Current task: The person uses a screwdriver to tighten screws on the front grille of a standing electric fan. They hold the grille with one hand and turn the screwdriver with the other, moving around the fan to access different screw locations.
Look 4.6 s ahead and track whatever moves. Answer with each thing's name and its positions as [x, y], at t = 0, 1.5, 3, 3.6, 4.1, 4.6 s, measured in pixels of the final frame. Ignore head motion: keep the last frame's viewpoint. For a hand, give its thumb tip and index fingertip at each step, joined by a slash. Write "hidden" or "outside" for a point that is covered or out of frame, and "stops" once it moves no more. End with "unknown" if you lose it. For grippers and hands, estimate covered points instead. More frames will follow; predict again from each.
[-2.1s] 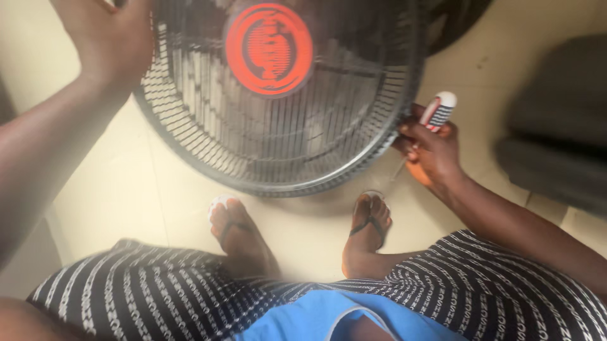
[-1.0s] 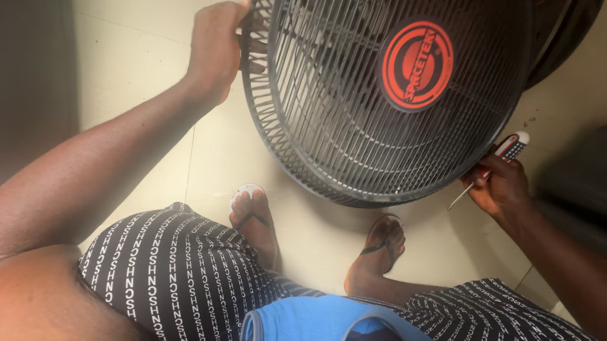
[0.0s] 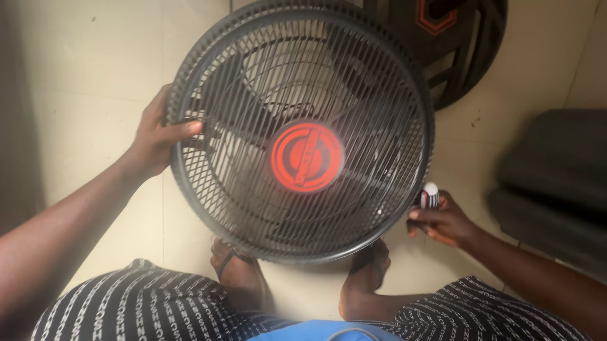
black standing fan with round grille and red logo: [302, 134] [313, 136] [281, 93] [270, 90] [279, 96] [296, 105]
screwdriver with stars-and-stripes handle: [428, 202] [413, 60] [437, 118] [384, 171] hidden hidden
left hand: [195, 124]/[194, 88] [235, 137]/[230, 84] [172, 79]/[176, 58] [165, 59]/[177, 49] [188, 68]/[175, 45] [208, 90]/[182, 58]
right hand: [412, 208]/[413, 207] [393, 76]/[399, 72] [427, 105]/[431, 114] [376, 176]/[382, 169] [363, 171]/[365, 165] [363, 169]/[365, 161]

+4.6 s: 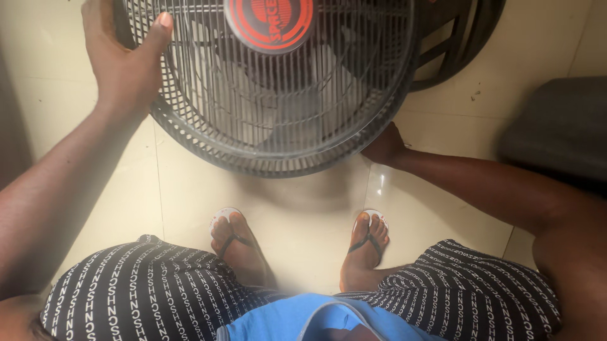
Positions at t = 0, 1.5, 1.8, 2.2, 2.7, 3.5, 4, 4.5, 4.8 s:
black standing fan with round grille and red logo: [273, 57] [276, 62] [264, 64] [272, 63] [275, 66] [293, 62] [288, 63] [287, 60] [285, 54]
screwdriver with stars-and-stripes handle: hidden [377, 174] [372, 173] [365, 176] [364, 181] [352, 180] [347, 170] [355, 147] [365, 127]
left hand: [165, 28]/outside [192, 59]/[159, 25] [164, 40]/[107, 5] [125, 42]/[128, 48] [166, 97]/[180, 82] [205, 86]/[190, 67] [239, 109]/[226, 91] [241, 97]/[226, 76] [239, 59]/[222, 60]
right hand: [351, 135]/[354, 127] [359, 163]/[362, 158] [357, 164]/[359, 159] [356, 171]/[355, 163] [351, 176]/[354, 168] [353, 179]/[350, 170] [348, 172]/[344, 163] [338, 154]/[335, 146] [343, 139]/[343, 134]

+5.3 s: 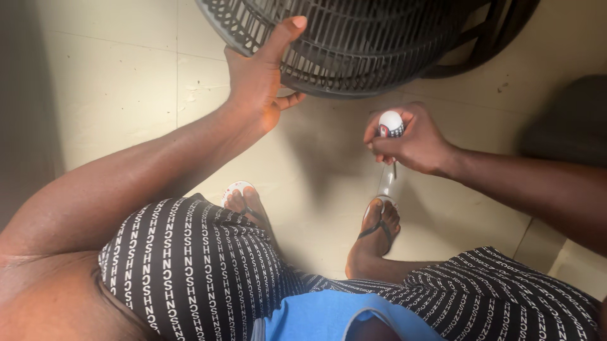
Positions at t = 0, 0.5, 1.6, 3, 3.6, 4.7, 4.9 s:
black standing fan with round grille and red logo: [341, 33] [322, 30] [323, 30] [321, 41] [316, 42] [323, 41] [324, 38]
screwdriver with stars-and-stripes handle: [391, 134] [368, 126] [373, 128] [369, 138] [356, 139] [350, 141] [347, 140]
left hand: [300, 26]/[274, 27] [287, 40]/[289, 52] [297, 70]/[295, 68] [313, 86]/[302, 75] [310, 84]/[303, 78] [310, 90]/[298, 76] [302, 82]/[295, 69]
right hand: [370, 143]/[370, 141] [356, 88]/[354, 97] [360, 102]/[361, 107] [349, 120]/[347, 113] [356, 136]/[344, 112] [351, 138]/[345, 123] [348, 137]/[338, 115]

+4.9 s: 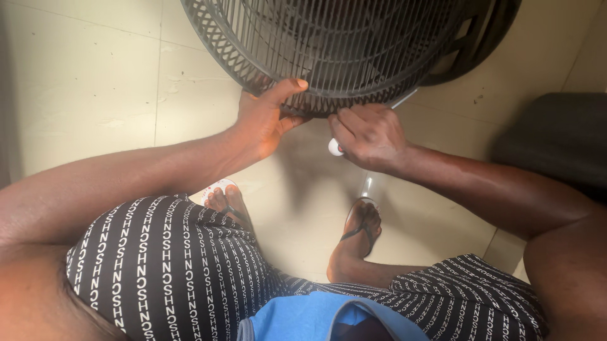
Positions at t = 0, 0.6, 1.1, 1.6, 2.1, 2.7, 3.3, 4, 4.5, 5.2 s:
black standing fan with round grille and red logo: [324, 43] [321, 24] [333, 33] [337, 38] [301, 1] [343, 35] [335, 38] [334, 44] [339, 45] [340, 46]
screwdriver with stars-and-stripes handle: [342, 144] [325, 122] [322, 153] [329, 161] [310, 81] [318, 158] [324, 154] [337, 152] [359, 149] [385, 111]
left hand: [301, 84]/[293, 71] [274, 50]/[276, 36] [281, 87]/[279, 76] [295, 107]/[287, 90] [259, 13]/[256, 2] [286, 93]/[280, 80] [296, 99]/[291, 87] [299, 96]/[294, 85] [302, 98]/[294, 85] [303, 100]/[300, 91]
right hand: [343, 142]/[335, 119] [328, 113]/[321, 90] [325, 146]/[320, 124] [330, 155]/[327, 135] [312, 76]/[306, 54] [324, 156]/[319, 133] [330, 148]/[328, 134] [340, 150]/[332, 129] [344, 146]/[351, 142] [376, 131]/[387, 83]

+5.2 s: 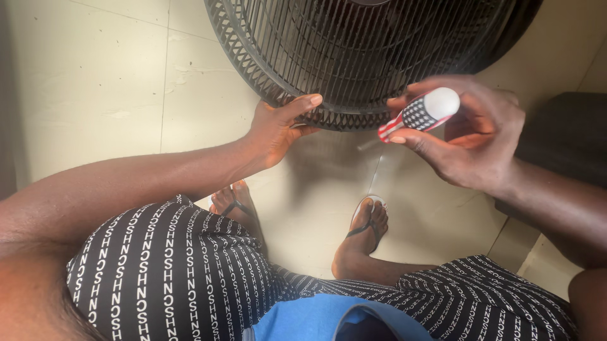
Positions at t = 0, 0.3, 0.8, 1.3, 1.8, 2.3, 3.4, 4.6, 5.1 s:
black standing fan with round grille and red logo: [356, 45] [357, 47] [355, 49] [355, 48] [355, 48] [351, 48] [348, 49] [341, 47] [333, 46]
screwdriver with stars-and-stripes handle: [406, 119] [393, 133] [387, 133] [386, 132] [383, 131] [368, 136] [356, 124] [356, 109] [350, 113]
left hand: [314, 101]/[310, 90] [313, 98]/[316, 94] [315, 96]/[317, 95] [314, 95]/[317, 96] [315, 97]/[317, 96] [311, 97]/[319, 100] [311, 97]/[314, 100] [325, 128]/[318, 106] [326, 129]/[322, 113]
right hand: [394, 140]/[410, 91] [383, 155]/[407, 105] [378, 157]/[398, 108] [374, 155]/[395, 108] [371, 153]/[395, 107] [354, 144]/[379, 117] [355, 131]/[358, 109] [364, 122]/[346, 77] [355, 127]/[334, 86]

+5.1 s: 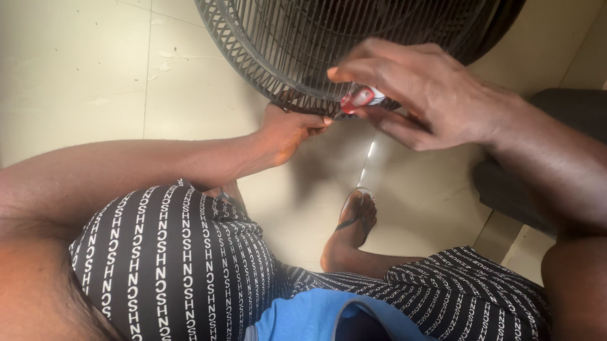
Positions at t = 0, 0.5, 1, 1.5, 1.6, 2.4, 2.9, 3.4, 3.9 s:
black standing fan with round grille and red logo: [337, 36] [339, 40] [344, 46] [339, 45] [334, 45] [327, 45] [332, 34] [336, 35] [344, 41]
screwdriver with stars-and-stripes handle: [358, 99] [375, 115] [383, 123] [376, 90] [368, 89] [356, 91] [359, 100] [357, 105] [373, 115]
left hand: [326, 120]/[323, 104] [328, 120]/[323, 101] [329, 119]/[323, 101] [328, 119]/[322, 101] [329, 120]/[322, 100] [328, 121]/[320, 105] [327, 121]/[321, 104] [328, 122]/[322, 104] [311, 89]/[323, 97]
right hand: [361, 115]/[343, 71] [376, 122]/[373, 96] [388, 136]/[394, 120] [363, 102]/[389, 61] [360, 103]/[373, 70] [345, 107]/[350, 65] [359, 120]/[340, 81] [352, 131]/[343, 92] [364, 134]/[353, 102]

